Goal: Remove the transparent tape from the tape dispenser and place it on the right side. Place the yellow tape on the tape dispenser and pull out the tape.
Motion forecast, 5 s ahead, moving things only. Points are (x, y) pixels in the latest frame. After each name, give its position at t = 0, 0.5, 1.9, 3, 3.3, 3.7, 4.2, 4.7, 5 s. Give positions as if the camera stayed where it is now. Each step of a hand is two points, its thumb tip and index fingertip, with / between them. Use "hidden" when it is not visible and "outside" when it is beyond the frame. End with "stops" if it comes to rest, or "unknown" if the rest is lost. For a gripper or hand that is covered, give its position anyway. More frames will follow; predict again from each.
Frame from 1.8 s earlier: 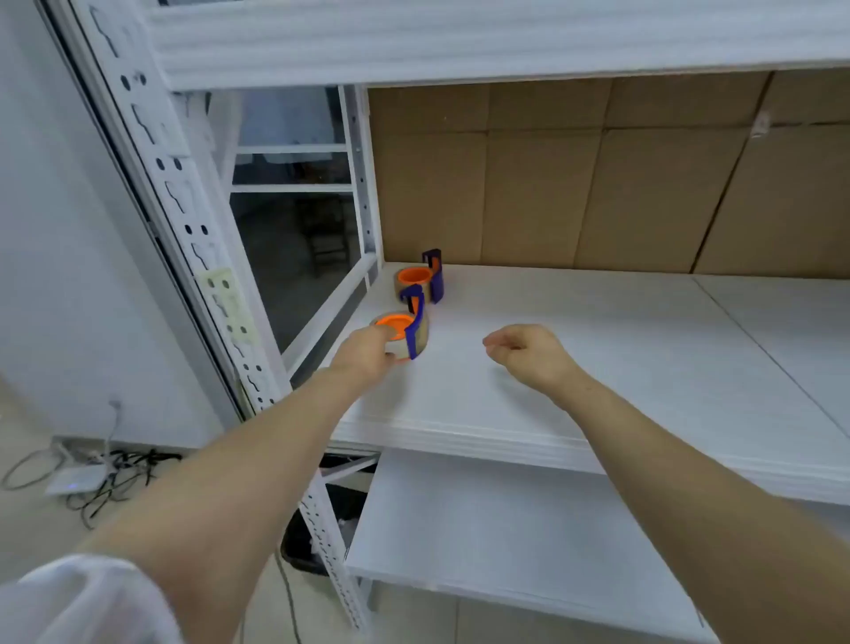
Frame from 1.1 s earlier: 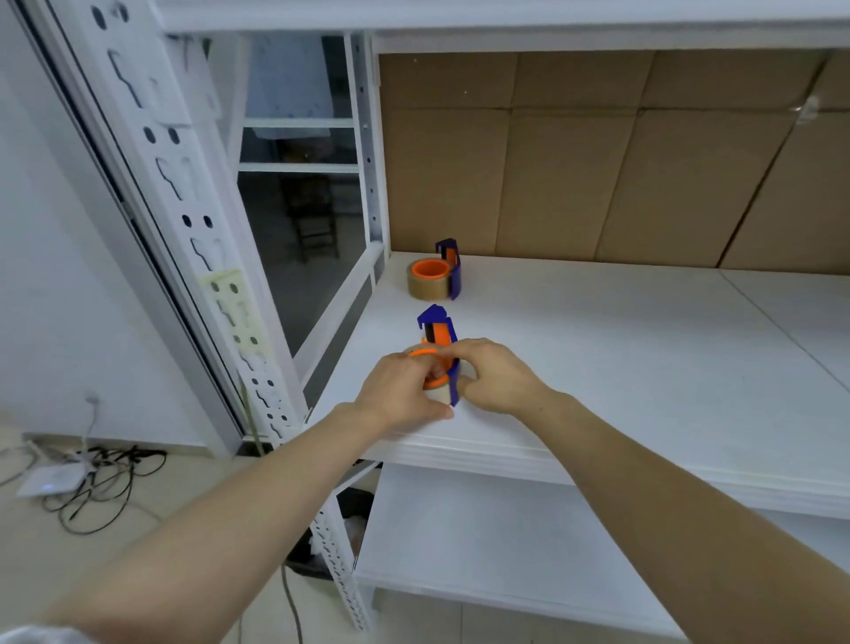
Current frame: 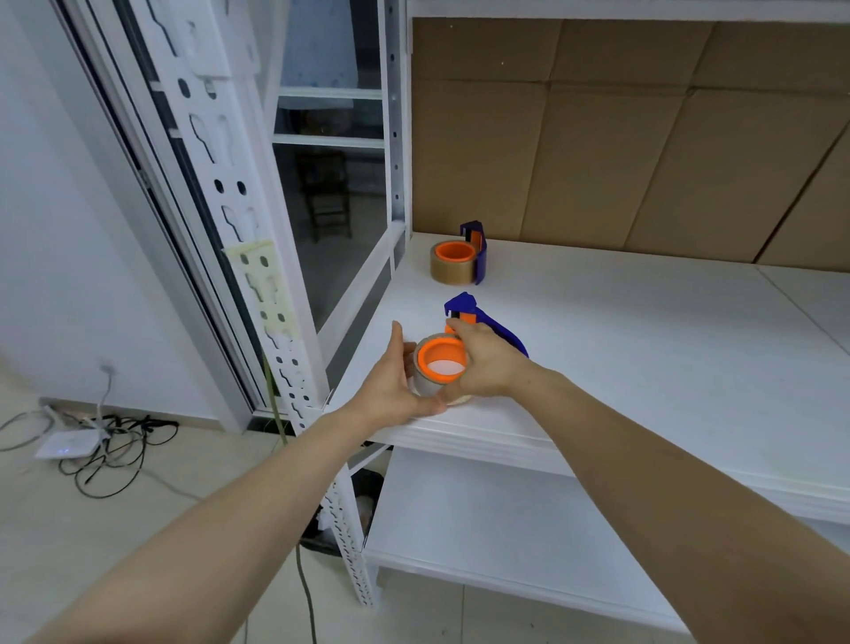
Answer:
orange and blue tape dispenser: (460, 340) (460, 359) hidden hidden hidden hidden hidden (446, 350) (446, 350)
transparent tape roll: (438, 368) (463, 306) outside outside outside outside outside outside hidden
left hand: (448, 409)/(399, 328) (445, 382)/(402, 301) outside outside outside outside outside outside outside
right hand: (435, 397)/(447, 322) (453, 315)/(475, 293) outside outside outside outside outside outside outside

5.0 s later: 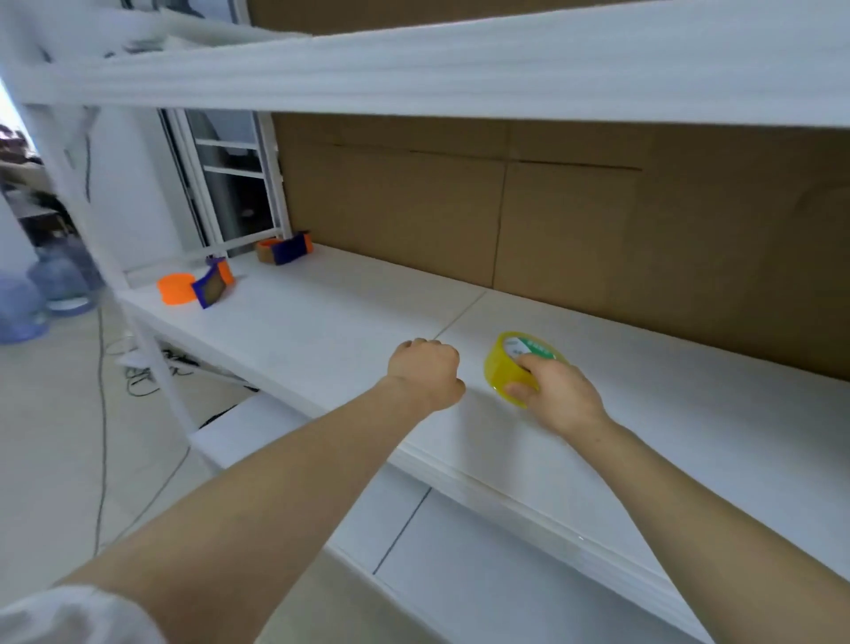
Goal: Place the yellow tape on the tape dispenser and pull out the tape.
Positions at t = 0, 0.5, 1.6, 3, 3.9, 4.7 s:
orange and blue tape dispenser: (197, 285) (197, 285) (197, 285) (207, 286) (206, 285) (194, 262)
yellow tape roll with green-printed core: (519, 365) (207, 301) (88, 237) (89, 263) (93, 258) (46, 234)
left hand: (453, 375)/(449, 357) (178, 331)/(180, 322) (105, 282)/(113, 276) (145, 275)/(157, 285) (154, 294)/(164, 291) (117, 287)/(137, 268)
right hand: (506, 380)/(511, 356) (234, 322)/(242, 309) (121, 259)/(132, 245) (137, 310)/(140, 292) (161, 278)/(169, 286) (118, 262)/(135, 250)

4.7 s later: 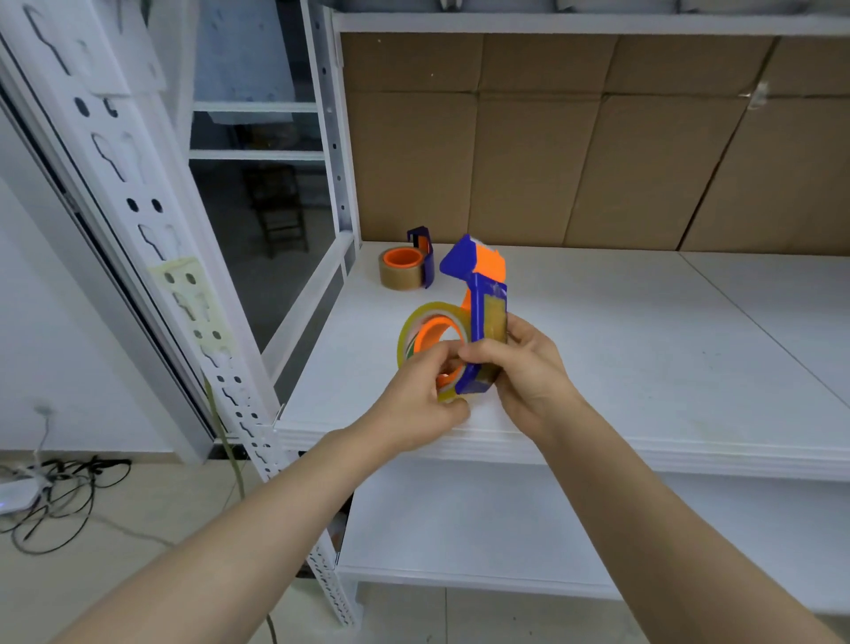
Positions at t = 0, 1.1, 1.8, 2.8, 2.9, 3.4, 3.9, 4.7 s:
orange and blue tape dispenser: (471, 312) (470, 285) (433, 264) (447, 253) (455, 251) (485, 253) (474, 246) (452, 233)
yellow tape roll with green-printed core: (437, 348) (465, 345) (455, 333) (454, 336) (463, 335) (484, 340) (477, 325) (451, 305)
left hand: (469, 400)/(482, 353) (454, 287)/(483, 297) (472, 366)/(489, 309) (421, 277)/(491, 308) (443, 274)/(498, 300) (451, 271)/(514, 293) (479, 272)/(508, 285) (412, 222)/(465, 268)
right hand: (457, 353)/(467, 321) (480, 315)/(464, 310) (466, 299)/(462, 297) (430, 350)/(465, 292) (445, 343)/(471, 292) (474, 302)/(501, 301) (491, 269)/(495, 284) (438, 275)/(443, 235)

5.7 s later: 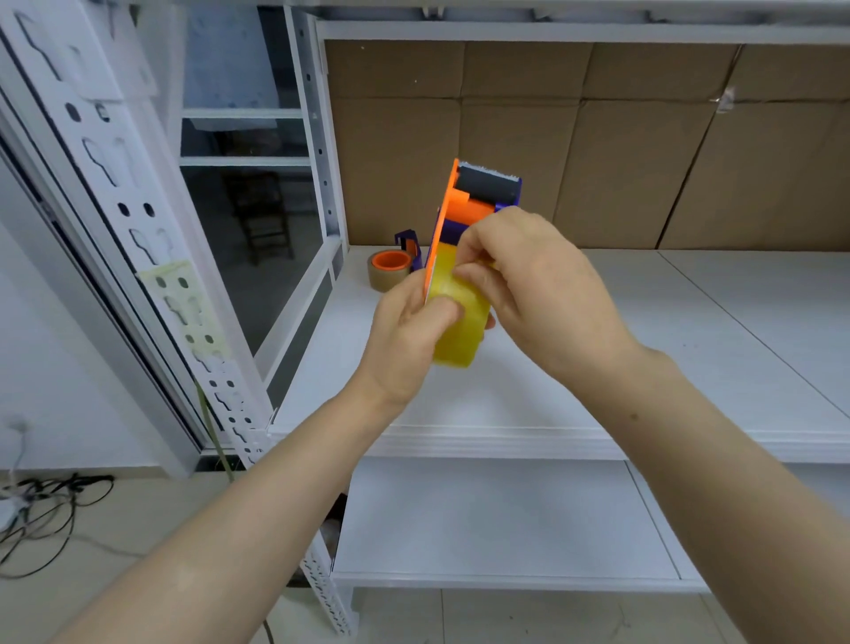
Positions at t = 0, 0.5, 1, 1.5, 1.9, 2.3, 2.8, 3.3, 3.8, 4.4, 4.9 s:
orange and blue tape dispenser: (456, 228) (484, 216) (473, 221) (466, 244) (475, 242) (473, 251) (482, 254) (490, 264) (494, 258) (482, 271) (481, 281)
yellow tape roll with green-printed core: (458, 304) (474, 298) (471, 298) (461, 322) (469, 321) (470, 331) (483, 334) (490, 334) (479, 328) (453, 331) (456, 349)
left hand: (461, 302)/(483, 293) (514, 299)/(504, 285) (502, 296)/(497, 290) (488, 293)/(485, 313) (492, 314)/(492, 309) (494, 305)/(495, 321) (525, 307)/(513, 323) (518, 340)/(517, 329) (508, 297)/(506, 315) (489, 325)/(481, 321) (486, 334)/(480, 338)
right hand: (460, 252)/(463, 254) (502, 240)/(501, 239) (506, 208)/(500, 210) (490, 238)/(495, 197) (497, 212)/(507, 210) (491, 239)/(510, 228) (532, 229)/(524, 221) (544, 225)/(533, 228) (515, 184)/(516, 181) (508, 237)/(507, 204) (510, 259)/(507, 229)

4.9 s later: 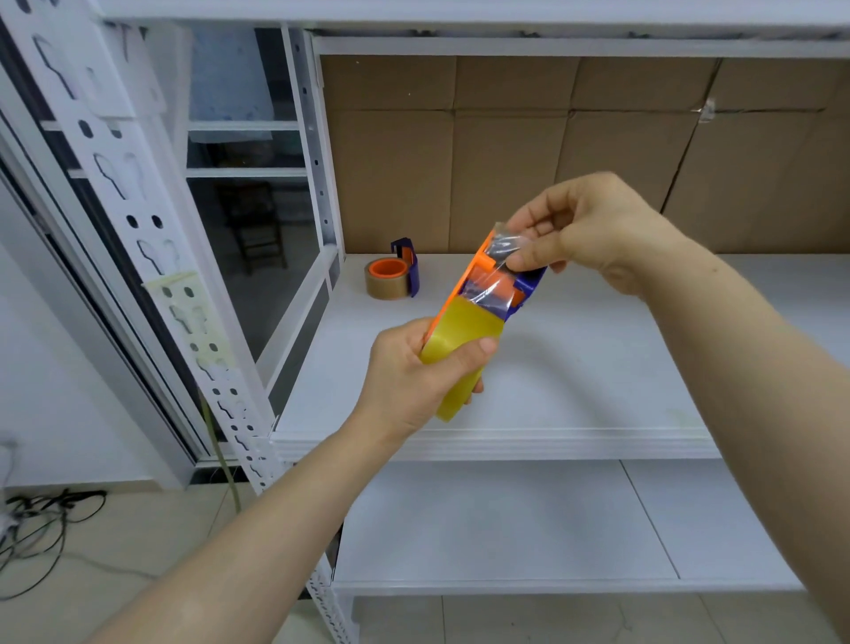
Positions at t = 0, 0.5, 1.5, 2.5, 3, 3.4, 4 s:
orange and blue tape dispenser: (481, 288) (440, 334) (431, 353) (427, 346) (426, 348) (420, 341) (420, 368)
yellow tape roll with green-printed core: (458, 355) (468, 387) (476, 405) (465, 404) (458, 406) (451, 399) (458, 424)
left hand: (486, 340)/(481, 343) (483, 386)/(499, 388) (427, 281)/(422, 276) (409, 275)/(405, 277) (414, 274)/(404, 283) (410, 259)/(400, 266) (426, 259)/(415, 267)
right hand: (507, 267)/(504, 238) (457, 340)/(445, 349) (446, 338)/(439, 276) (453, 318)/(438, 294) (448, 325)/(449, 270) (441, 345)/(434, 324) (448, 333)/(427, 308)

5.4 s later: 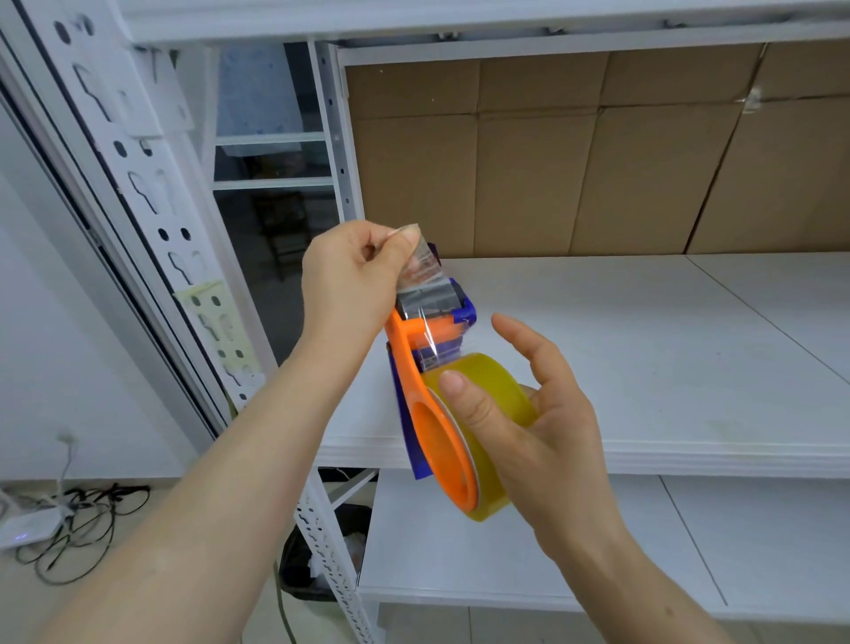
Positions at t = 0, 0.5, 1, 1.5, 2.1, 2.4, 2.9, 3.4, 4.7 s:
orange and blue tape dispenser: (432, 364) (443, 346) (496, 292) (473, 300) (473, 312) (479, 318) (467, 320) (472, 307) (641, 302)
yellow tape roll with green-printed core: (481, 433) (478, 404) (507, 363) (464, 369) (464, 379) (464, 382) (455, 384) (485, 353) (628, 334)
left hand: (408, 219)/(411, 244) (436, 280)/(450, 286) (484, 272)/(515, 335) (486, 325)/(478, 299) (487, 334)/(481, 302) (489, 334)/(483, 307) (479, 330)/(480, 316) (464, 302)/(486, 319) (625, 330)/(612, 337)
right hand: (455, 400)/(486, 319) (435, 401)/(503, 303) (492, 333)/(534, 276) (525, 219)/(531, 182) (489, 253)/(471, 253) (480, 252)/(462, 257) (485, 260)/(464, 249) (455, 400)/(491, 320) (634, 367)/(624, 340)

